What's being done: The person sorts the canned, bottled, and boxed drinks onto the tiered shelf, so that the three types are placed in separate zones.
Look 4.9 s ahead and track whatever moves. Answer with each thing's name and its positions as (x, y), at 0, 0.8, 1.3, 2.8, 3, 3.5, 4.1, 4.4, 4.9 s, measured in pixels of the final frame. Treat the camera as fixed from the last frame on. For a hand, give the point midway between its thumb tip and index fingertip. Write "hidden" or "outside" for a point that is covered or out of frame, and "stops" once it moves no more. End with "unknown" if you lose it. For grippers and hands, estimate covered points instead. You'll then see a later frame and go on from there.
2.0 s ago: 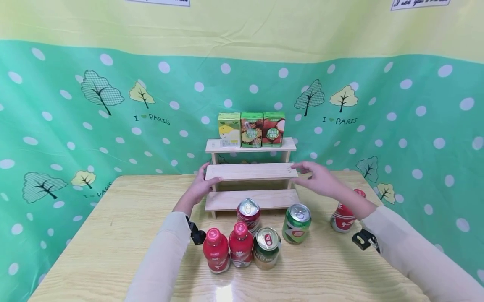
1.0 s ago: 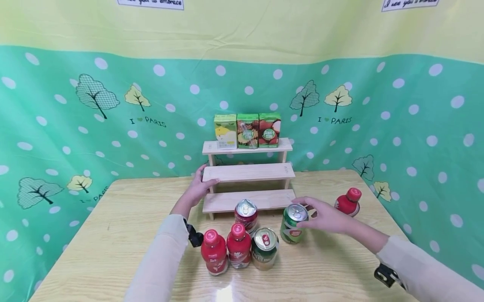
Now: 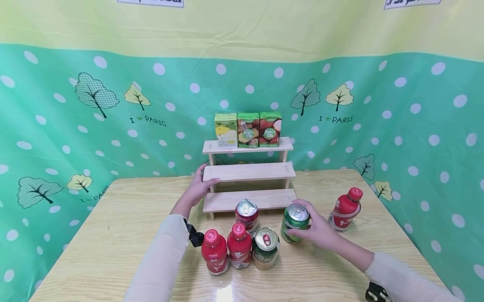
bright green soda can: (294, 224) (294, 222) (296, 214) (281, 184) (276, 180) (262, 171) (251, 168) (246, 164) (239, 162)
right hand: (289, 218) (290, 216) (294, 207) (279, 176) (274, 172) (259, 162) (247, 158) (242, 155) (234, 153)

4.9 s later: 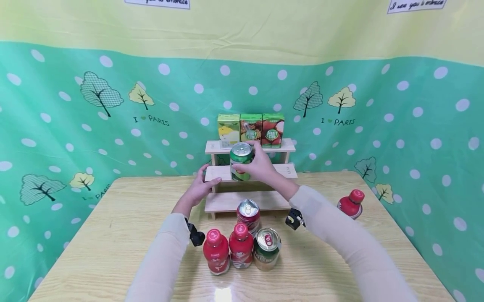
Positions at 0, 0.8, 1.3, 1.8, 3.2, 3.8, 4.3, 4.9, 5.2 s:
bright green soda can: (241, 162) (234, 159) (232, 158) (229, 158) stops
right hand: (237, 153) (230, 149) (227, 148) (224, 148) (237, 162) (247, 186) (260, 208) (270, 239) (271, 245)

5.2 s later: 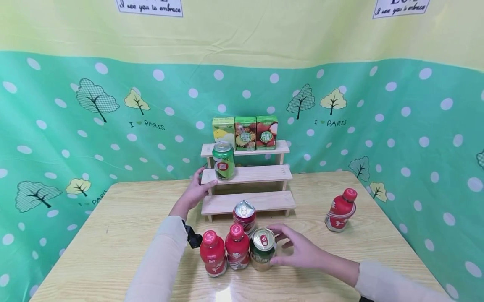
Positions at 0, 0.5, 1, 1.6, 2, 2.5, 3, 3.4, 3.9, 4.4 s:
dark green and gold can: (262, 250) (262, 250) (262, 249) (264, 248) (272, 243) (277, 227) (280, 212) (278, 198) (276, 185) (273, 177)
right hand: (266, 245) (263, 249) (258, 248) (260, 247) (268, 238) (276, 224) (279, 209) (277, 194) (275, 181) (273, 172)

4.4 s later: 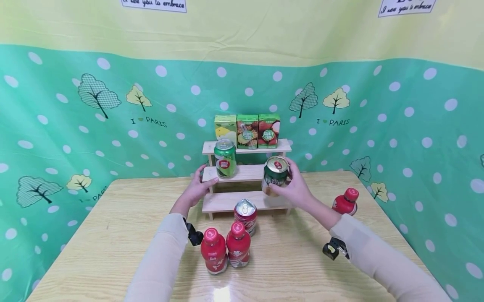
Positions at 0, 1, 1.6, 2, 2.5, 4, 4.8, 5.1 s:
dark green and gold can: (275, 175) (263, 164) (257, 159) (253, 158) (250, 158) stops
right hand: (275, 171) (262, 159) (254, 153) (252, 151) (248, 151) (245, 150) (254, 163) (254, 172)

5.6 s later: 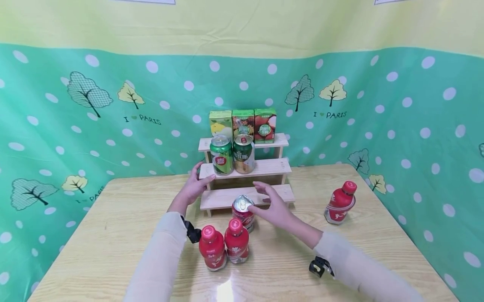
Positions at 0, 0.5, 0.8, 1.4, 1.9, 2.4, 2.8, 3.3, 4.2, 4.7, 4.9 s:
red cola can: (244, 212) (244, 212) (243, 211) (243, 212) (245, 213) (250, 213) (256, 209) (263, 202) (275, 186) (280, 176) (280, 173)
right hand: (248, 196) (245, 212) (244, 213) (241, 211) (243, 213) (248, 211) (254, 205) (262, 198) (276, 182) (280, 171) (280, 168)

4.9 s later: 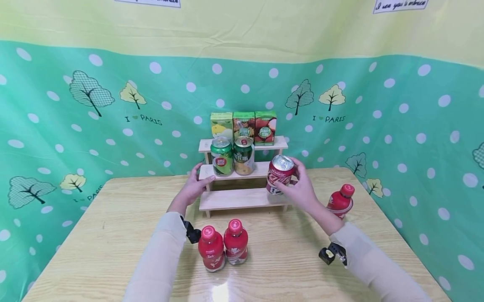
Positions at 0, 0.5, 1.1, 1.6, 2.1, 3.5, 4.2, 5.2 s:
red cola can: (280, 174) (280, 168) (278, 161) (274, 156) (270, 156) stops
right hand: (280, 169) (281, 162) (278, 155) (275, 149) (270, 149) (271, 149) (279, 155) (318, 161)

